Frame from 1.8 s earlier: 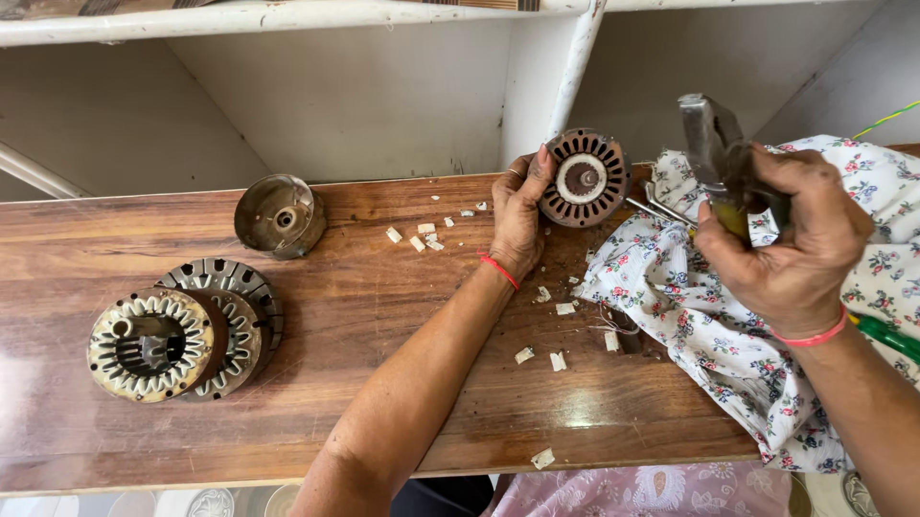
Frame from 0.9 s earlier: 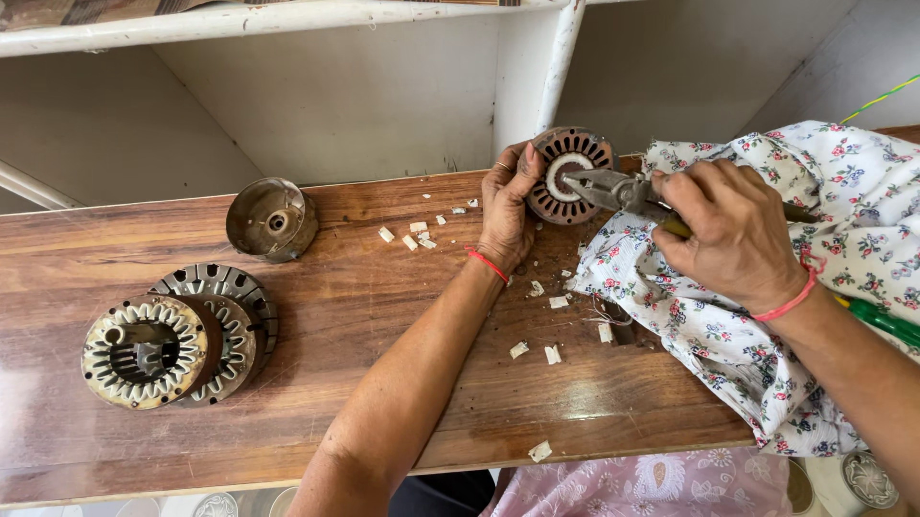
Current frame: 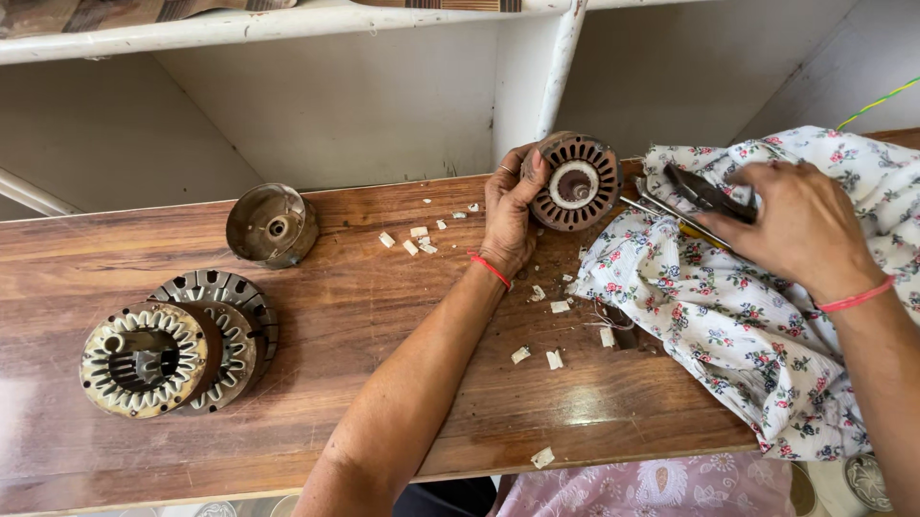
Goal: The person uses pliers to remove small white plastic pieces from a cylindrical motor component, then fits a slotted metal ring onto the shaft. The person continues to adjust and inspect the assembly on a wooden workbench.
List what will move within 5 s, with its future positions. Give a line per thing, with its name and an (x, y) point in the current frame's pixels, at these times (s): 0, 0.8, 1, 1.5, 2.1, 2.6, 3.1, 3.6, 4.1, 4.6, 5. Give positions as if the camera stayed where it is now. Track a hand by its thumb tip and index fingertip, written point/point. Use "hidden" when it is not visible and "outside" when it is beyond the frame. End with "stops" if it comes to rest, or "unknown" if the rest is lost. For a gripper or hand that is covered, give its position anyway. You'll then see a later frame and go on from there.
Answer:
pliers with olive-yellow handles: (733, 210) (756, 237) (756, 237) (756, 237) (756, 237) (756, 237) (756, 237) (756, 237) (746, 223) (750, 200) (632, 257)
right hand: (695, 219)/(729, 175) (563, 221)/(594, 129) (564, 208)/(594, 132) (566, 213)/(600, 123) (587, 185)/(599, 173) (591, 181)/(609, 190) (569, 188)/(604, 186) (663, 195)/(693, 178) (737, 248)/(728, 190) (777, 264)/(800, 201) (670, 269)/(681, 215)

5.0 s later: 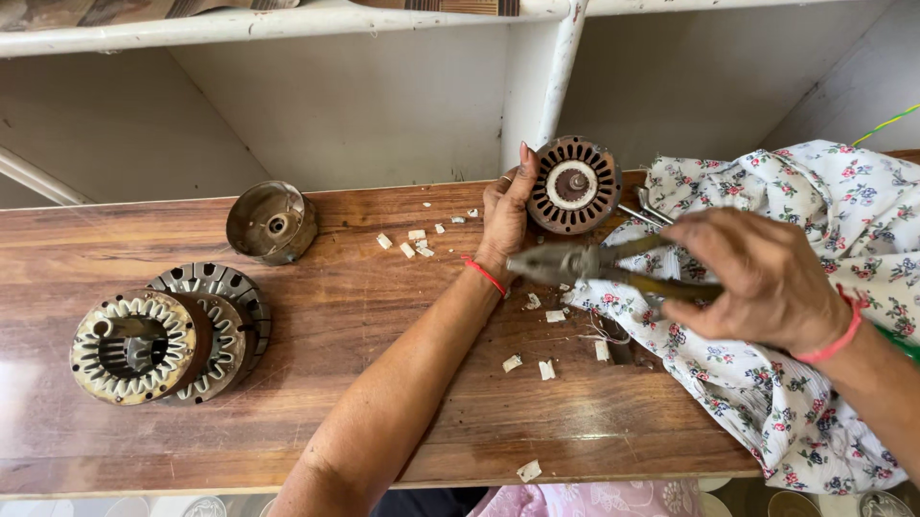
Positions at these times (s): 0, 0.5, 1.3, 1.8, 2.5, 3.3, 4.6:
pliers with olive-yellow handles: (621, 266) (631, 255) (664, 204) (662, 209) (625, 291) (717, 160) (657, 250)
right hand: (663, 280)/(675, 226) (667, 261)/(707, 220) (703, 236)/(743, 198) (697, 245)/(739, 201) (669, 301)/(683, 254) (741, 232)/(800, 188) (678, 282)/(706, 240)

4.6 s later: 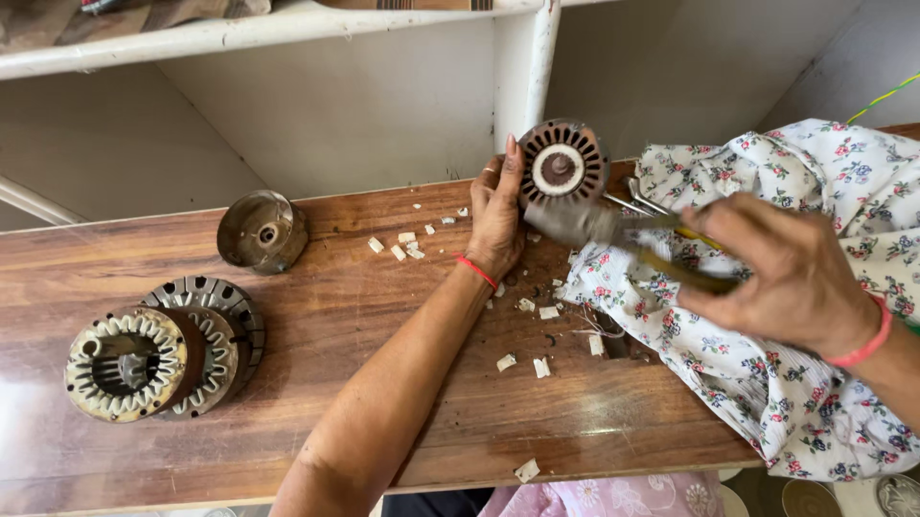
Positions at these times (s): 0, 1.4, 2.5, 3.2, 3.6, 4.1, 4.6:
rusty slotted cylindrical motor component with shaft: (559, 168) (580, 178) (586, 184) (584, 193) (586, 199) (587, 192) (588, 200)
pliers with olive-yellow handles: (640, 238) (659, 270) (686, 186) (753, 92) (678, 173) (716, 144) (701, 280)
left hand: (513, 148)/(525, 153) (541, 162)/(526, 180) (541, 165)/(513, 196) (545, 178)/(555, 175) (544, 176)/(556, 179) (544, 173)/(555, 181) (545, 171)/(542, 182)
right hand: (666, 269)/(691, 225) (730, 259)/(736, 255) (752, 170)/(770, 163) (774, 167)/(821, 113) (721, 222)/(745, 150) (761, 204)/(794, 146) (774, 217)/(783, 196)

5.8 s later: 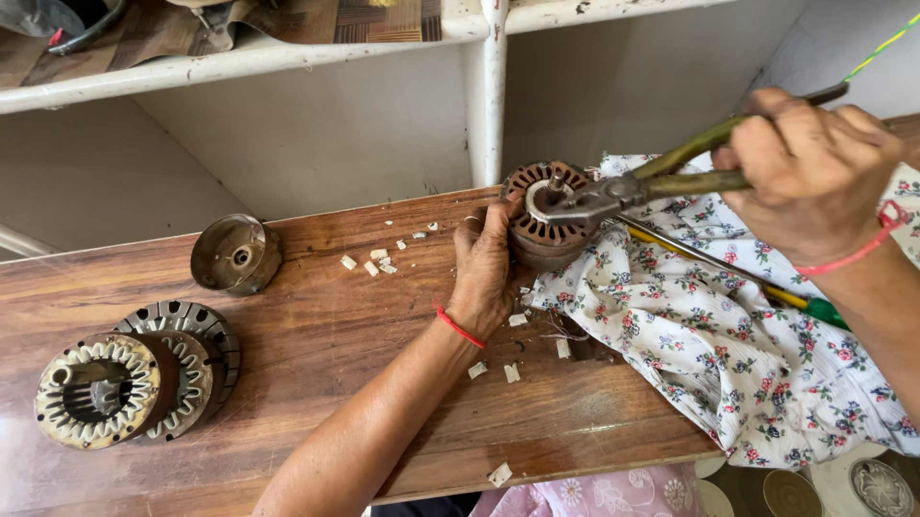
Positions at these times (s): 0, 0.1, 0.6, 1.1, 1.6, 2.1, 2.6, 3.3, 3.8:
rusty slotted cylindrical motor component with shaft: (551, 213) (555, 208) (537, 201) (549, 204) (544, 199) (530, 202) stops
pliers with olive-yellow handles: (667, 175) (685, 211) (684, 213) (682, 154) (657, 214) (683, 219) stops
left hand: (510, 191)/(518, 199) (509, 193)/(522, 198) (497, 188)/(508, 196) (514, 200)/(507, 195) (512, 206)/(516, 186) (520, 210)/(507, 177) (537, 240)/(518, 181) (535, 232)/(510, 176) (534, 229)/(510, 177)
right hand: (713, 127)/(754, 144) (716, 163)/(775, 180) (704, 173)/(753, 177) (689, 174)/(712, 165) (643, 216)/(660, 158) (568, 203)/(567, 198) (562, 211)/(577, 220) (560, 203)/(577, 209) (545, 220)/(564, 192)

